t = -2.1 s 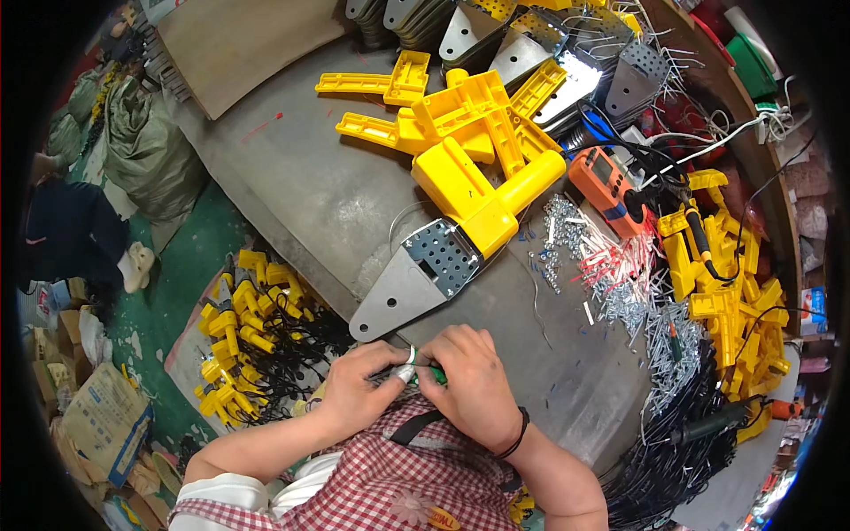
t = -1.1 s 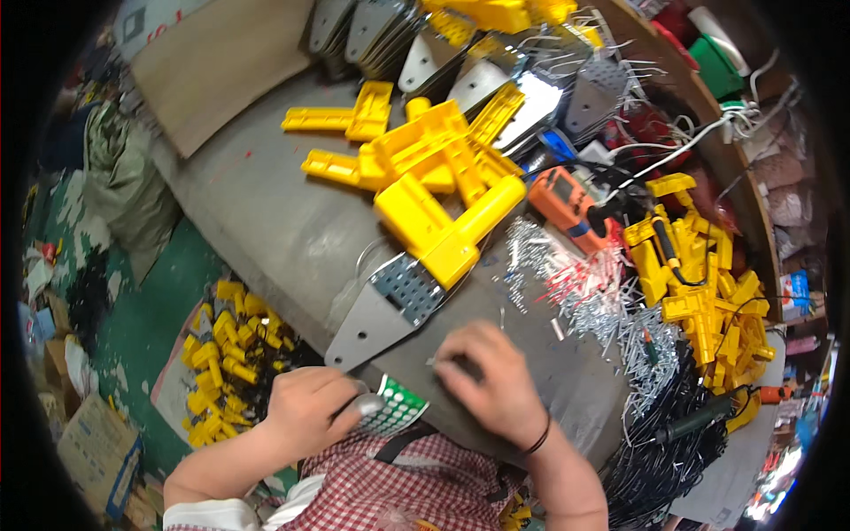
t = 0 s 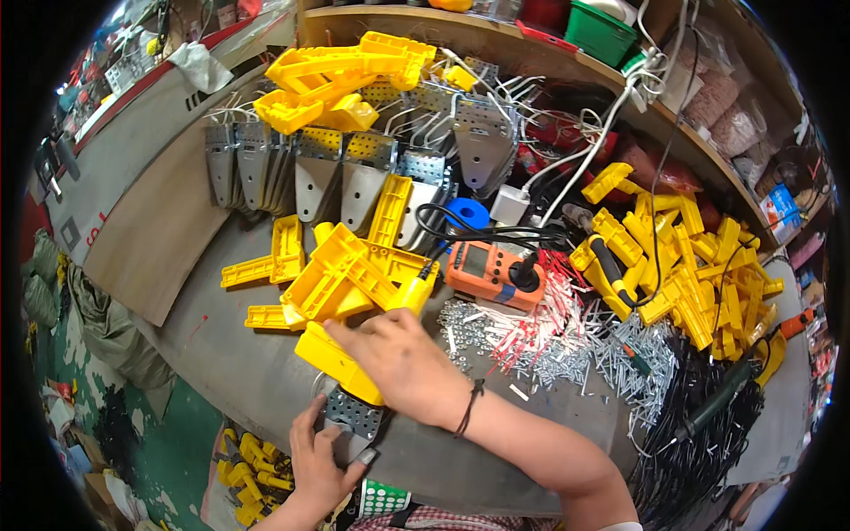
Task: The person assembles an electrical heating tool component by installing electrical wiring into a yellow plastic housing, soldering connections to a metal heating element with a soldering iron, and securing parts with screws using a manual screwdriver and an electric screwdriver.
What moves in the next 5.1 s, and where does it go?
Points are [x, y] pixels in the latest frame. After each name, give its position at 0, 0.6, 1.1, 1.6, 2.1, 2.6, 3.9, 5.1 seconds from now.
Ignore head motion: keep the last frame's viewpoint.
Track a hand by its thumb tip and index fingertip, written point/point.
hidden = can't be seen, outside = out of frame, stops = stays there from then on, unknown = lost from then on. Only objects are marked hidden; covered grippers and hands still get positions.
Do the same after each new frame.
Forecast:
yellow heating tool with black cord: [345, 372] [337, 368] [218, 471] outside outside stops
left hand: [362, 457]/[338, 431] [426, 352]/[430, 292] [206, 482]/[196, 457] [187, 512]/[185, 507] [312, 528]/[307, 515] [373, 467]/[356, 460] [289, 503]/[283, 505] outside
right hand: [370, 368]/[332, 322] [549, 315]/[560, 295] [440, 428]/[430, 408] [435, 430]/[430, 418] [470, 500]/[458, 487] [544, 488]/[537, 492] [251, 414]/[217, 401] [272, 384]/[228, 371]

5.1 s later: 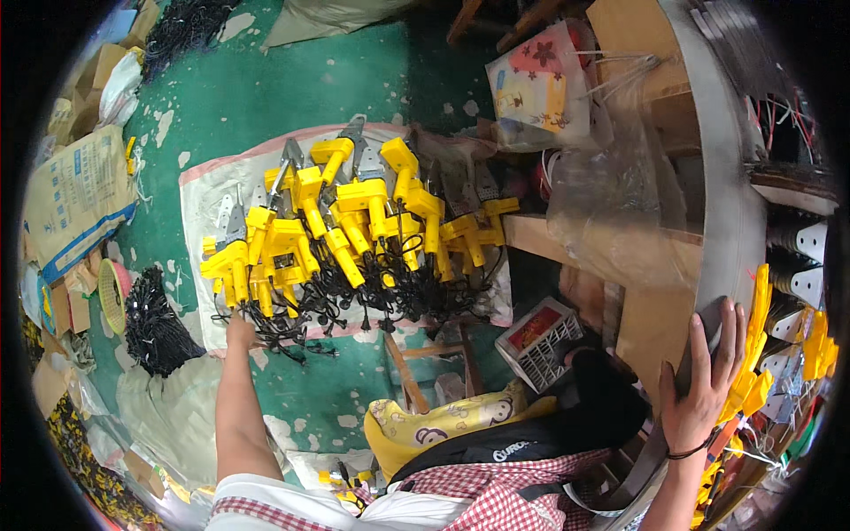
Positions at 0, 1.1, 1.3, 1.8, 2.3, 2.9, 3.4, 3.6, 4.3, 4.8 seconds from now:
yellow heating tool with black cord: [307, 186] [300, 190] [302, 183] [301, 163] [298, 182] [345, 268] [323, 238] [351, 203] stops
yellow heating tool with black cord: [332, 153] [332, 153] [332, 153] [329, 150] [351, 165] [361, 236] [370, 222] stops
yellow heating tool with black cord: [361, 195] [361, 195] [361, 195] [361, 195] [361, 195] [361, 195] [361, 195] [361, 195] [374, 195] [395, 186]
yellow heating tool with black cord: [400, 157] [400, 157] [400, 157] [400, 157] [400, 157] [400, 157] [400, 157] [400, 157] [400, 157] [438, 181]
left hand: [240, 320]/[234, 315] [313, 248]/[299, 243] [307, 245]/[303, 246] [304, 221]/[299, 229] [288, 274]/[291, 280] [327, 333]/[323, 335] [300, 290]/[282, 285] [308, 276]/[291, 270] [403, 234]/[379, 229] [389, 282]/[388, 275]
right hand: [678, 368]/[696, 317] [692, 382]/[713, 340] [691, 379]/[709, 337] [687, 375]/[699, 332] [681, 373]/[691, 327] [683, 368]/[693, 323] [685, 362]/[697, 319] [687, 369]/[698, 326] [666, 390]/[677, 362] [669, 388]/[673, 358]

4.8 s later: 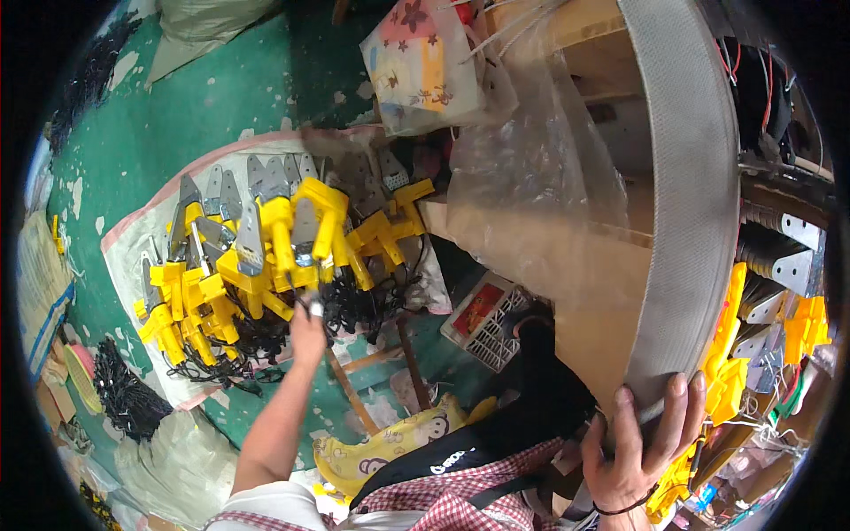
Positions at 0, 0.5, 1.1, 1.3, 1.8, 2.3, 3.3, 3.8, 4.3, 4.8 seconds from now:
yellow heating tool with black cord: [276, 219] [327, 276] [315, 265] [315, 265] [315, 265] [315, 265] hidden hidden hidden hidden
yellow heating tool with black cord: [323, 199] [351, 206] [351, 206] [351, 206] [342, 198] [328, 239] hidden hidden hidden hidden
perforated metal heating plate: hidden hidden hidden hidden hidden hidden [798, 225] [801, 240] [637, 505] [630, 509]
yellow and black soldering iron: hidden hidden hidden hidden hidden hidden hidden [676, 420] [679, 420] [691, 456]
left hand: [312, 303]/[312, 294] [301, 321]/[304, 313] [305, 308]/[300, 306] [343, 255]/[339, 243] [335, 249]/[334, 236] [365, 291]/[361, 276] [753, 266]/[769, 250] [755, 247]/[758, 222] [585, 502]/[621, 478] [590, 494]/[601, 491]
right hand: [614, 421]/[614, 398] [616, 418]/[616, 397] [617, 424]/[626, 396] [605, 428]/[613, 405] [595, 442]/[592, 424] [606, 423]/[624, 390] [590, 527]/[603, 511] [639, 457]/[640, 450] [650, 418]/[659, 412] [658, 458]/[662, 452]

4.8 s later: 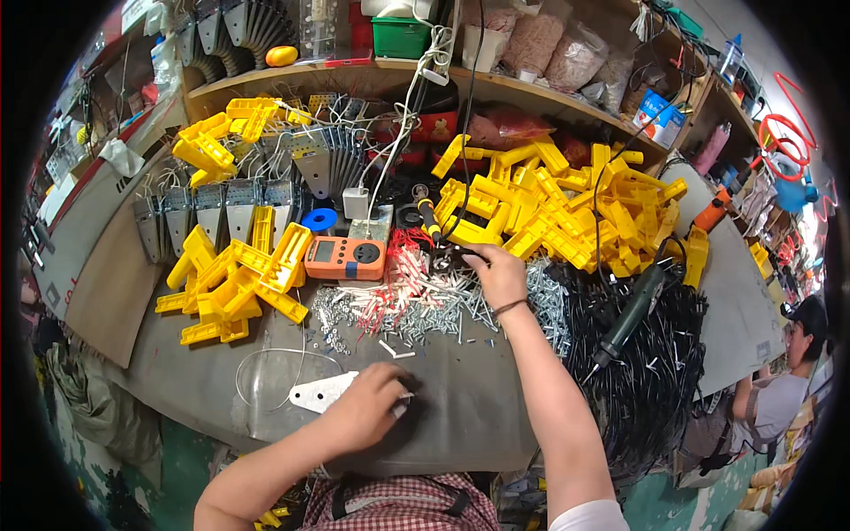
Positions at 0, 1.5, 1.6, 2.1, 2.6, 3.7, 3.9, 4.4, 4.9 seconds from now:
perforated metal heating plate: [339, 393] [367, 401] [375, 388] [375, 388] [375, 388] [375, 388] [375, 388] [375, 388] [359, 414]
yellow plastic housing: [525, 240] [528, 235] [430, 356] [306, 345] [362, 345] [356, 369] [357, 369] [368, 351] [442, 387]
long silver screws: hidden hidden hidden hidden [411, 354] [407, 355] [397, 344] [385, 333] hidden
left hand: [397, 407]/[401, 392] [408, 436]/[397, 373] [402, 427]/[390, 367] [293, 360]/[295, 344] [356, 369]/[350, 341] [368, 384]/[352, 357] [383, 391]/[371, 363] [374, 383]/[359, 346] [411, 437]/[404, 382]
right hand: [467, 263]/[465, 253] [555, 276]/[551, 258] [503, 359]/[489, 341] [461, 330]/[456, 325] [424, 355]/[419, 342] [418, 349]/[414, 335] [409, 336]/[414, 325] [428, 369]/[415, 332] [475, 404]/[459, 381]

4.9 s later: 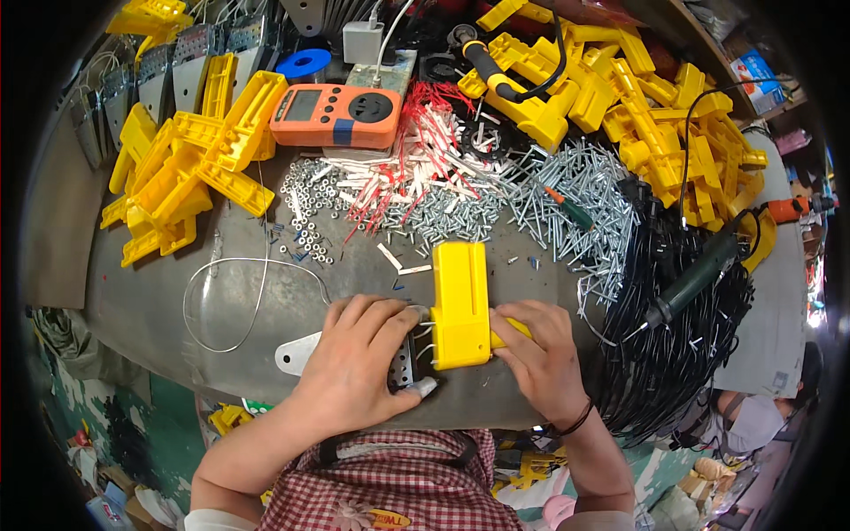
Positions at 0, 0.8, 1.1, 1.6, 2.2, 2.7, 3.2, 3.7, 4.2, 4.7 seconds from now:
yellow plastic housing: [465, 319] [426, 332] [437, 347] [443, 356] [435, 354] [442, 350] [437, 347] [433, 352] [437, 351] [436, 341]
dark green electric screwdriver: [695, 279] [695, 279] [703, 266] [613, 347] [605, 354] [592, 352] [587, 349] [603, 360] [606, 359] [615, 376]
left hand: [417, 386]/[415, 313] [388, 382]/[389, 320] [392, 394]/[405, 332] [393, 407]/[407, 338] [398, 405]/[413, 337] [320, 283]/[330, 263] [376, 361]/[366, 351] [375, 363]/[374, 348] [378, 372]/[393, 354] [403, 382]/[393, 319]
right hand: [507, 352]/[492, 318] [512, 328]/[530, 288] [671, 280]/[725, 274] [659, 331]/[643, 305] [659, 342]/[641, 313] [650, 339]/[635, 307] [646, 336]/[631, 306] [660, 356]/[646, 320] [661, 357]/[652, 324] [664, 366]/[653, 326]

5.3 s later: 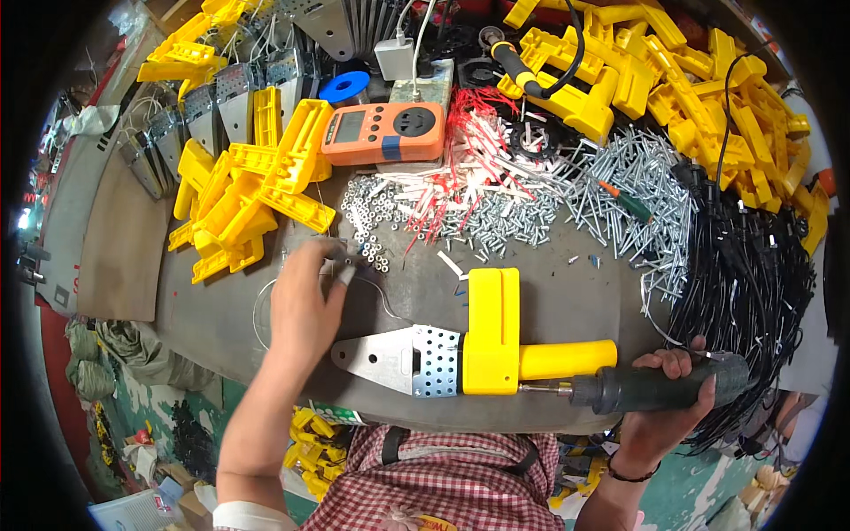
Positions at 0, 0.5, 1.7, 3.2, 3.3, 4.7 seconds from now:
perforated metal heating plate: [401, 360] [402, 355] [396, 359] [398, 351] [384, 349] [428, 389]
yellow plastic housing: [498, 342] [497, 341] [491, 338] [490, 340] [473, 338] [543, 401]
dark green electric screwdriver: [657, 386] [660, 382] [646, 383] [651, 392] [645, 390] [807, 264]
left hand: [338, 283]/[333, 255] [427, 397]/[460, 364] [340, 282]/[348, 269] [434, 396]/[440, 381] [426, 395]/[429, 380] [557, 445]/[599, 385]
right hand: [710, 378]/[702, 334] [717, 370]/[704, 325] [702, 376]/[690, 335] [705, 382]/[695, 349] [697, 385]/[688, 350] [774, 233]/[772, 245]

